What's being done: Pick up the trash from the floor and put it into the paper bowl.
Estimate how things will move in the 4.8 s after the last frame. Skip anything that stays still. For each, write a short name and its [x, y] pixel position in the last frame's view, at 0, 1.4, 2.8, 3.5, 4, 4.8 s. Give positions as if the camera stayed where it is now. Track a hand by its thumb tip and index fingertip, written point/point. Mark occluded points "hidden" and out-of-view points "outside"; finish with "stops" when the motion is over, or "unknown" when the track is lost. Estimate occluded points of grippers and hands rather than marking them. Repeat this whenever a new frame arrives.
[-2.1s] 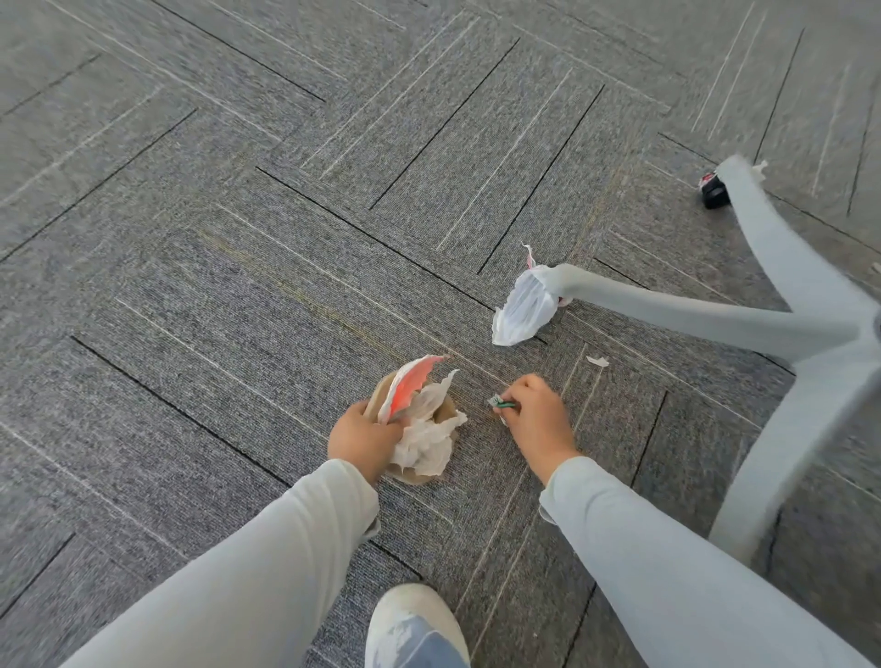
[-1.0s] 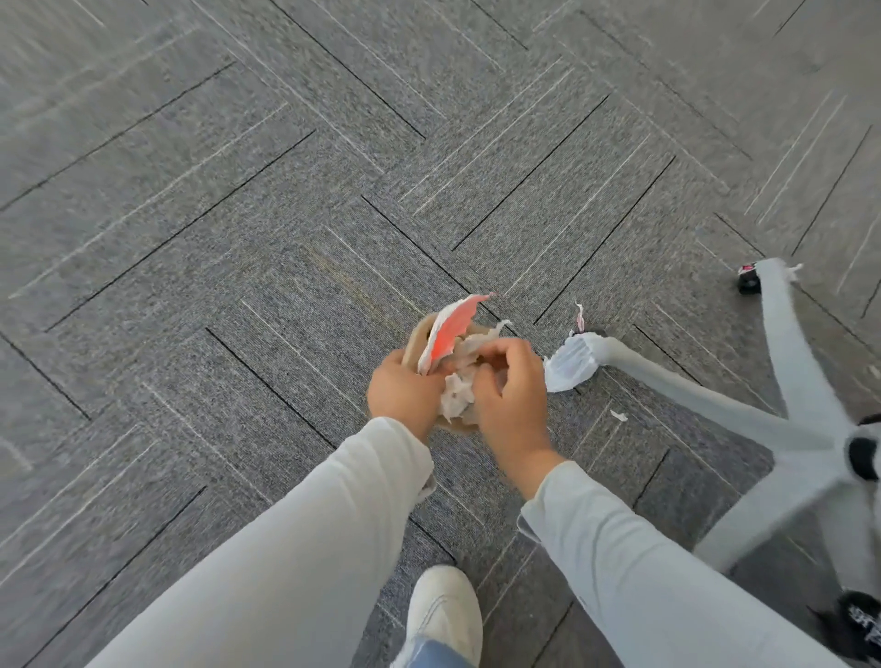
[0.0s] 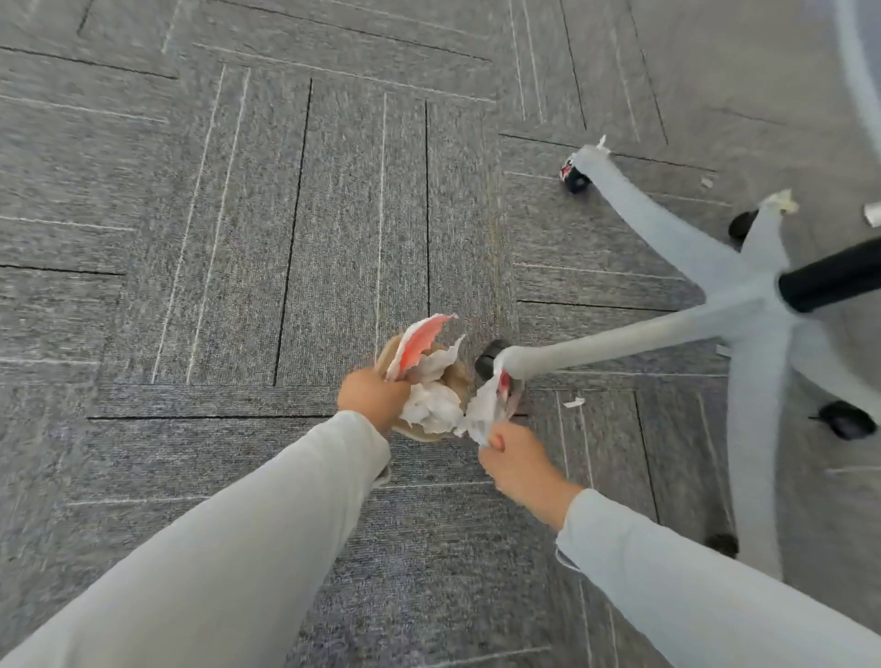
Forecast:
brown paper bowl: [425, 388] [478, 375] outside outside outside [598, 89]
torn white plastic with red stripe: [486, 406] [511, 346] outside outside outside [620, 110]
white printed plastic strip: [569, 168] [569, 168] [569, 168] [569, 168] [569, 168] [587, 165]
left hand: [398, 392]/[399, 394] [477, 363]/[465, 365] unknown
right hand: [487, 454]/[500, 450] [570, 408]/[575, 382] unknown

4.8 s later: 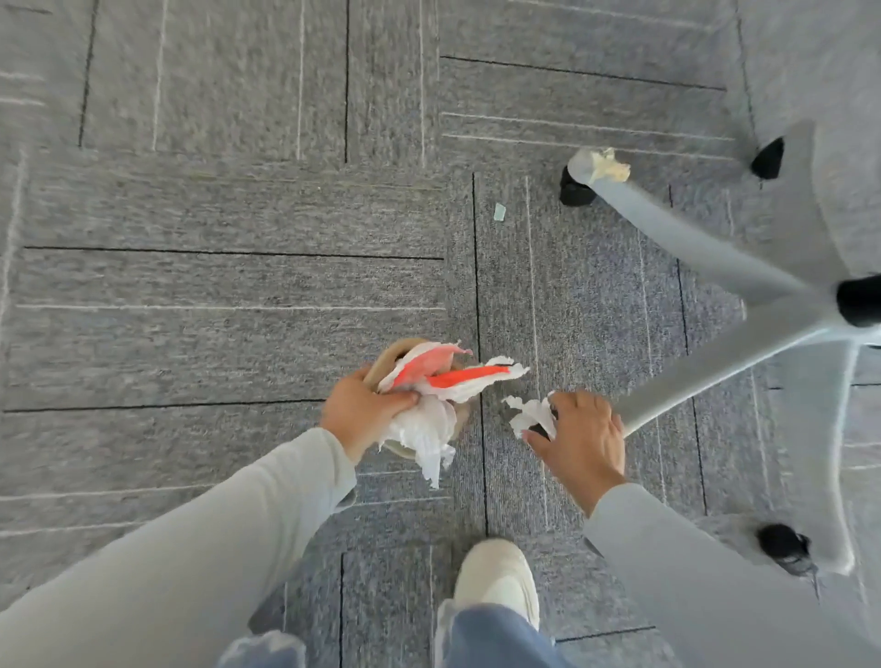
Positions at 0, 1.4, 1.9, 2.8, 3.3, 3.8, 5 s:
brown paper bowl: [416, 399] [469, 379] [457, 383] [479, 389] stops
torn white plastic with red stripe: [471, 379] [513, 367] [507, 379] [552, 380] stops
white printed plastic strip: [530, 416] [532, 425] [529, 427] [577, 517] [567, 483] [555, 453] [606, 426]
grey office chair: [833, 303] [833, 303] [833, 303] [855, 323] [855, 321] [858, 302] [873, 287]
left hand: [418, 397]/[403, 381] [471, 374]/[465, 365] [469, 371]/[439, 298] [546, 476]/[524, 479] [518, 450]/[511, 458] [516, 440]/[518, 448] [551, 353]/[553, 363]
right hand: [524, 429]/[550, 403] [561, 512]/[535, 499] [625, 446]/[637, 409] [612, 467]/[595, 425] [604, 455]/[599, 419] [600, 421]/[600, 388] [624, 407]/[613, 402]

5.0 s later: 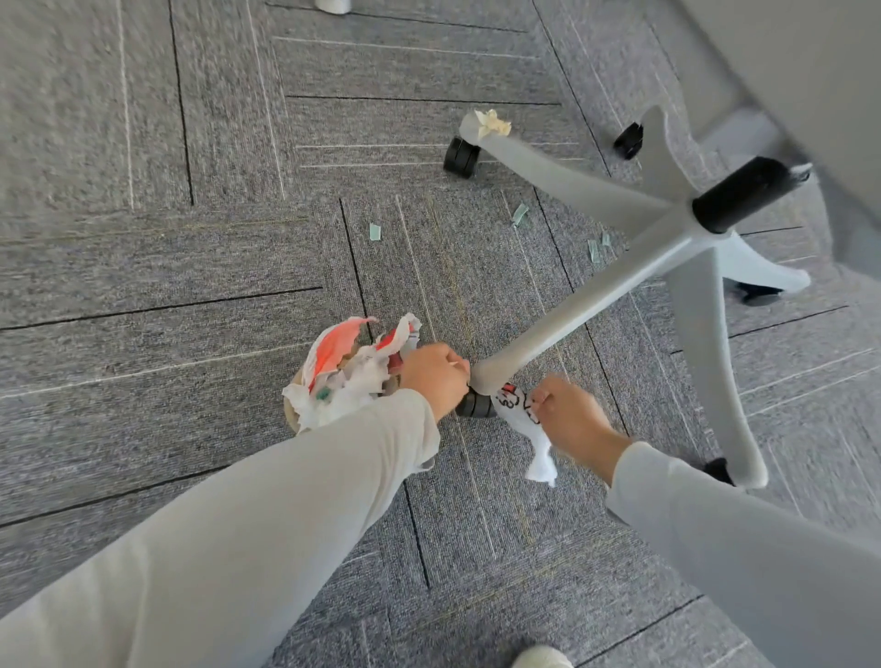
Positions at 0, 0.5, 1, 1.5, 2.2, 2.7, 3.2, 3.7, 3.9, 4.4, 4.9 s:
brown paper bowl: [335, 393] [335, 393] [335, 393] [335, 393] [323, 385] [196, 279] outside [221, 24] [266, 59] [295, 63] [265, 36]
torn white plastic with red stripe: [394, 343] [394, 343] [394, 343] [394, 343] [394, 343] [271, 190] outside outside [300, 17] [334, 37] [297, 53]
white printed plastic strip: [526, 424] [480, 458] [456, 365] [417, 376] [350, 447] [284, 365] [182, 133] [259, 139] [282, 151] [325, 189] [305, 187]
short pale green scrap: [374, 231] [374, 231] [374, 231] [374, 231] [374, 231] [374, 231] [374, 231] [374, 231] [370, 201] [354, 105] hidden
grey office chair: [709, 218] [709, 218] [705, 233] [697, 231] stops
left hand: [452, 360]/[457, 371] [477, 376]/[448, 392] [434, 357]/[448, 373] [396, 286]/[423, 280] [335, 396]/[316, 384] [266, 281]/[266, 287] [122, 53]/[139, 60] [247, 89]/[252, 88] [282, 113]/[289, 114] [316, 109]/[322, 121] [304, 104]/[301, 97]
right hand: [540, 400]/[529, 399] [500, 497]/[486, 493] [504, 387]/[488, 367] [387, 356]/[391, 341] [359, 409]/[343, 377] [291, 310]/[270, 288] [197, 23]/[174, 6] [388, 229]/[392, 233] [372, 230]/[382, 232] [354, 113]/[354, 94] [380, 130]/[386, 121]

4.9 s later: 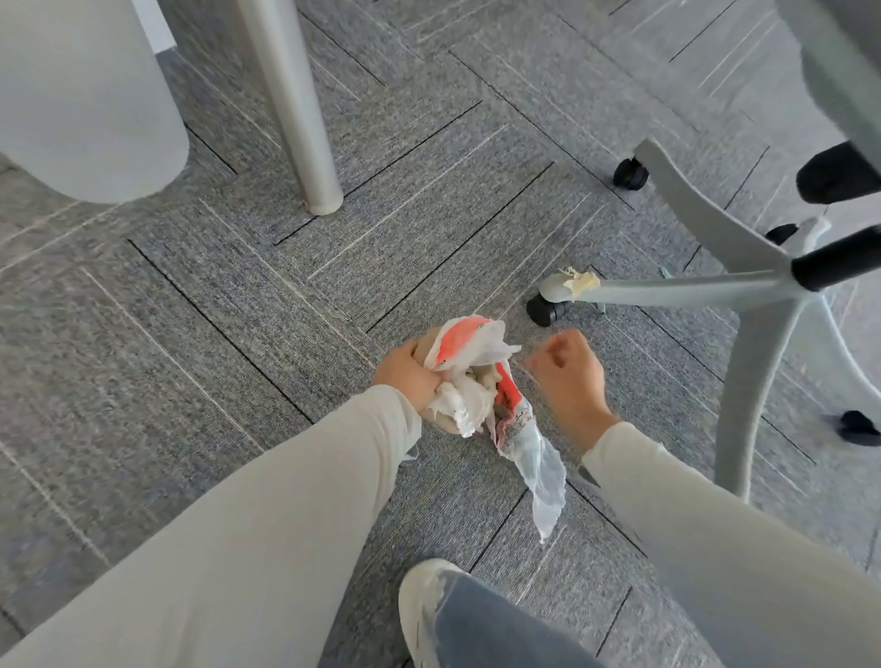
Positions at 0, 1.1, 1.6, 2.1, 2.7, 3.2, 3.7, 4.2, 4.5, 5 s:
brown paper bowl: [457, 380] [477, 334] [485, 315] [532, 306] [598, 306] [623, 258] [569, 235] [592, 234] [607, 231] [611, 228]
torn white plastic with red stripe: [504, 386] [486, 292] [486, 295] [532, 289] [587, 285] [610, 239] [560, 232] [583, 236] [598, 236] [603, 234]
white printed plastic strip: [533, 461] [517, 349] [517, 341] [559, 334] [612, 337] [598, 307] [572, 271] [589, 271] [606, 270] [611, 267]
crumpled yellowish paper: [581, 282] [581, 282] [576, 288] [649, 343] [647, 295] hidden hidden hidden hidden hidden
grey office chair: [798, 275] [798, 275] [798, 275] [864, 294] outside stops
left hand: [451, 369]/[436, 360] [456, 324]/[441, 315] [469, 323]/[461, 319] [510, 313]/[500, 309] [568, 305]/[552, 303] [588, 259]/[558, 263] [538, 249]/[519, 250] [558, 249]/[543, 245] [574, 247]/[560, 239] [579, 246]/[568, 239]
right hand: [533, 357]/[537, 348] [570, 303]/[554, 285] [584, 302]/[575, 277] [656, 353]/[641, 331] [653, 292]/[644, 294] [625, 270]/[624, 250] [608, 302]/[621, 312] [660, 281]/[655, 280] [670, 290]/[664, 292] [661, 291]/[660, 286]

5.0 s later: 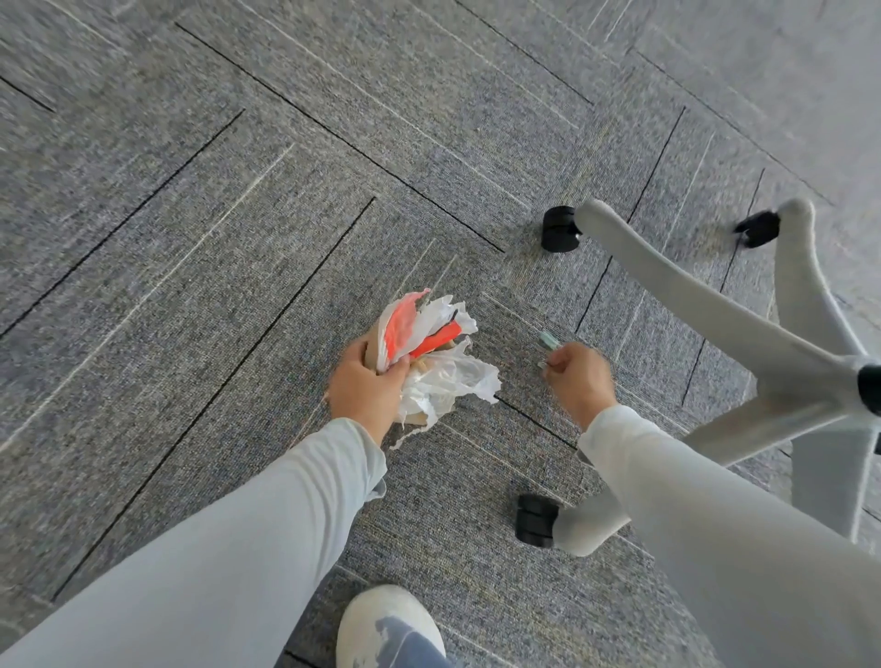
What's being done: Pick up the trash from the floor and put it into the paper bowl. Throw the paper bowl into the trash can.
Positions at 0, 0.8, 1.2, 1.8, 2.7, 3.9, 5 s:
brown paper bowl: [418, 369] [387, 366] [375, 378] [345, 462] [413, 357] hidden hidden
torn white plastic with red stripe: [439, 332] [410, 322] [401, 329] [364, 382] [433, 308] hidden hidden
white printed plastic strip: [458, 379] [428, 371] [421, 382] [361, 504] [455, 370] hidden hidden
left hand: [406, 355]/[392, 341] [380, 348]/[367, 339] [371, 356]/[354, 343] [352, 425]/[337, 416] [408, 339]/[395, 334] unknown
right hand: [547, 370]/[544, 365] [555, 352]/[537, 348] [530, 359]/[532, 351] [362, 431]/[343, 426] [541, 344]/[538, 353] unknown

